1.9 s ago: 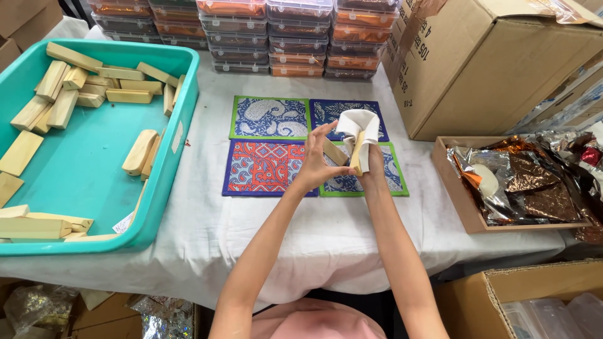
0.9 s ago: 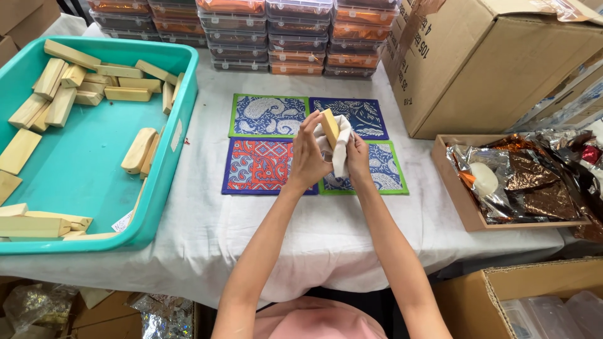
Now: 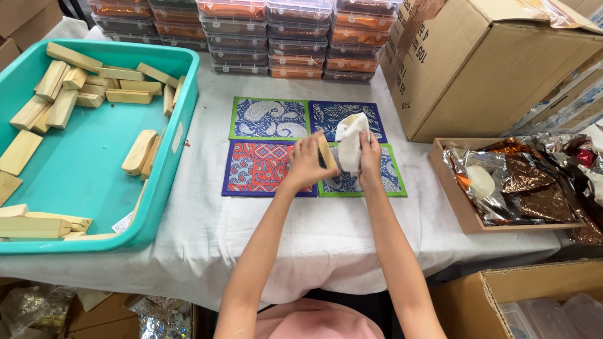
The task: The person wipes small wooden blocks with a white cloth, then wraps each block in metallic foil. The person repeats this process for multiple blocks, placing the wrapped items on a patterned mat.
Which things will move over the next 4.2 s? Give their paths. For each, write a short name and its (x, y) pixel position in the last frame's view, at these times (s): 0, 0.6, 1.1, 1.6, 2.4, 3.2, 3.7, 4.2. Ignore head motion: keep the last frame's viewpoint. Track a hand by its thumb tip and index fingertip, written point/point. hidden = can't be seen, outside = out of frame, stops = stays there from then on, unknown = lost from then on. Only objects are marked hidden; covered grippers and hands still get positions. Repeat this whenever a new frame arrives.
white cloth: (351, 141) (338, 152) (351, 139) (398, 138) (427, 141) (425, 146) stops
small wooden block: (326, 153) (340, 161) (351, 169) (324, 131) (320, 134) (302, 127) (291, 130) (298, 132)
small wooden block: (328, 159) (328, 159) (328, 159) (328, 159) (328, 159) (328, 159) (332, 159) (346, 153)
left hand: (337, 175)/(319, 130) (328, 160)/(332, 123) (356, 185)/(348, 137) (346, 153)/(310, 111) (342, 154)/(303, 115) (295, 125)/(292, 117) (298, 127)/(282, 120) (301, 128)/(290, 121)
right hand: (362, 131)/(357, 126) (343, 134)/(336, 128) (360, 132)/(351, 129) (396, 138)/(410, 131) (390, 151)/(413, 148) (402, 137)/(428, 125) (334, 154)/(332, 138) (340, 155)/(348, 139)

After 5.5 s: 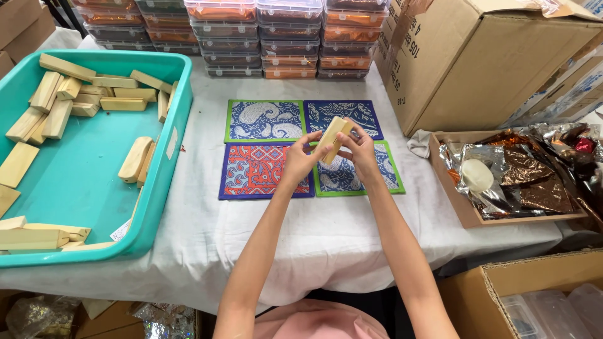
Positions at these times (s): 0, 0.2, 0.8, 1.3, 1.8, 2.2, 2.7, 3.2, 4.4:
small wooden block: (330, 135) (332, 131) (320, 151) (324, 148) (324, 148) (324, 146) (323, 152) stops
small wooden block: (338, 142) (339, 138) (321, 145) stops
left hand: (331, 146)/(320, 132) (328, 150)/(316, 131) (308, 162)/(305, 141) (310, 158)/(309, 137) (308, 157)/(308, 136) (310, 155)/(307, 135) (302, 130)/(285, 110) (295, 128)/(292, 117) (304, 135)/(304, 125)
right hand: (337, 134)/(341, 121) (344, 135)/(349, 116) (331, 158)/(330, 139) (334, 158)/(334, 137) (333, 159)/(332, 139) (334, 157)/(334, 136) (373, 112)/(386, 99) (586, 95)/(588, 80) (600, 149)/(602, 147)

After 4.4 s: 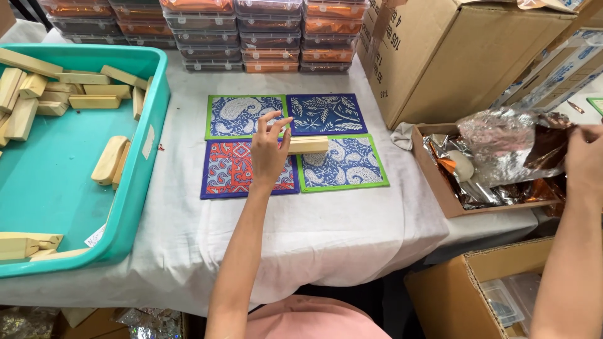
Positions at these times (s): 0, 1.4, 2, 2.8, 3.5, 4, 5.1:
small wooden block: (308, 147) (308, 147) (308, 147) (302, 148) (305, 147) (330, 116) (311, 152)
small wooden block: (308, 139) hidden hidden (304, 141) (309, 140) (339, 111) (313, 145)
copper and silver foil sheet: (514, 144) (303, 121) (289, 110) (260, 120) (259, 99) (311, 131) (304, 128)
left hand: (290, 130)/(290, 119) (297, 133)/(292, 133) (309, 141)/(292, 119) (282, 127)/(273, 124) (277, 130)/(274, 120) (306, 167)/(319, 161) (299, 160)/(301, 139)
right hand: (576, 137)/(578, 135) (322, 122)/(332, 112) (325, 127)/(328, 120) (310, 139)/(309, 136) (309, 157)/(311, 136) (332, 122)/(343, 107) (321, 160)/(321, 141)

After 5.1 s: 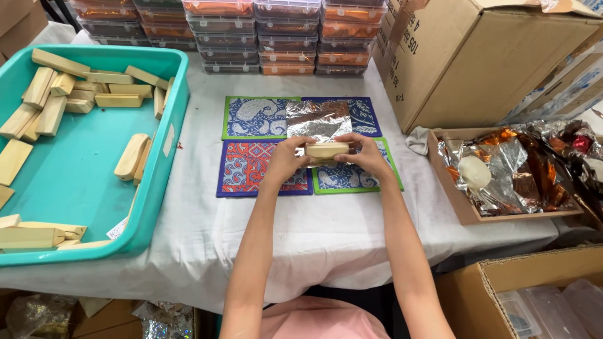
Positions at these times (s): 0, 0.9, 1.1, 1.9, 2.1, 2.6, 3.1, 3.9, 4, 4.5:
left hand: (312, 160)/(315, 139) (316, 156)/(313, 138) (317, 163)/(315, 144) (323, 164)/(319, 158) (325, 158)/(319, 150) (318, 161)/(315, 146) (318, 156)/(311, 148) (322, 163)/(315, 144) stops
right hand: (334, 161)/(334, 141) (336, 154)/(336, 143) (335, 157)/(336, 141) (335, 159)/(335, 138) (334, 167)/(333, 139) (335, 162)/(337, 141) (334, 153)/(340, 152) (340, 136)/(344, 127) (334, 140)/(341, 125) (344, 138)/(350, 128)

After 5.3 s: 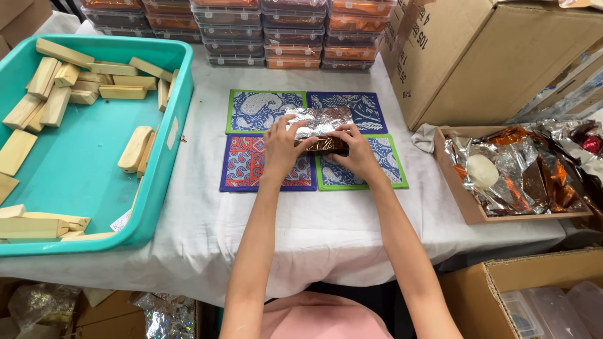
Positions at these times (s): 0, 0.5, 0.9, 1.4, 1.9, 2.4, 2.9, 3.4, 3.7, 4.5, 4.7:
copper and silver foil sheet: (320, 132) (321, 135) (320, 135) (321, 137) (322, 137) (322, 137) (322, 140) (323, 141) (322, 142) (327, 146) (326, 146)
left hand: (317, 139)/(304, 123) (319, 159)/(314, 136) (320, 163)/(307, 139) (321, 166)/(316, 139) (319, 161)/(310, 135) (321, 158)/(310, 143) (315, 163)/(310, 144) (316, 157)/(303, 143) (318, 156)/(303, 144) (320, 151)/(313, 144) (318, 148)/(311, 142)
right hand: (329, 158)/(327, 133) (329, 159)/(327, 134) (331, 160)/(332, 136) (330, 161)/(332, 138) (331, 163)/(331, 141) (330, 158)/(334, 142) (331, 164)/(334, 140) stops

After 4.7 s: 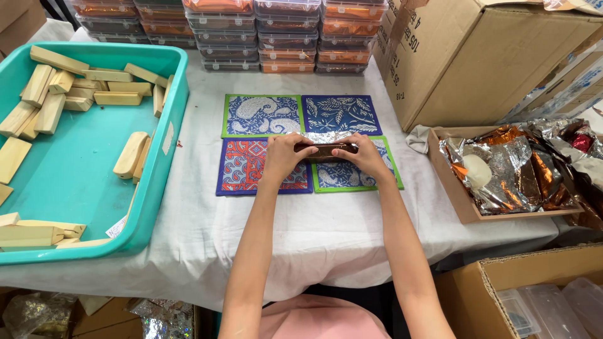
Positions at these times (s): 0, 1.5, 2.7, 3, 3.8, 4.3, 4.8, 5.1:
copper and silver foil sheet: (324, 148) (327, 141) (340, 132) (336, 121) (327, 148) stops
left hand: (316, 151)/(309, 145) (321, 159)/(314, 139) (328, 141)/(342, 149) (313, 127)/(302, 112) (322, 149)/(313, 144) (271, 126)/(268, 121) (299, 147)/(289, 129) (300, 142)/(288, 130)
right hand: (331, 154)/(336, 144) (330, 154)/(342, 121) (348, 137)/(340, 128) (339, 139)/(346, 121) (335, 150)/(338, 140) stops

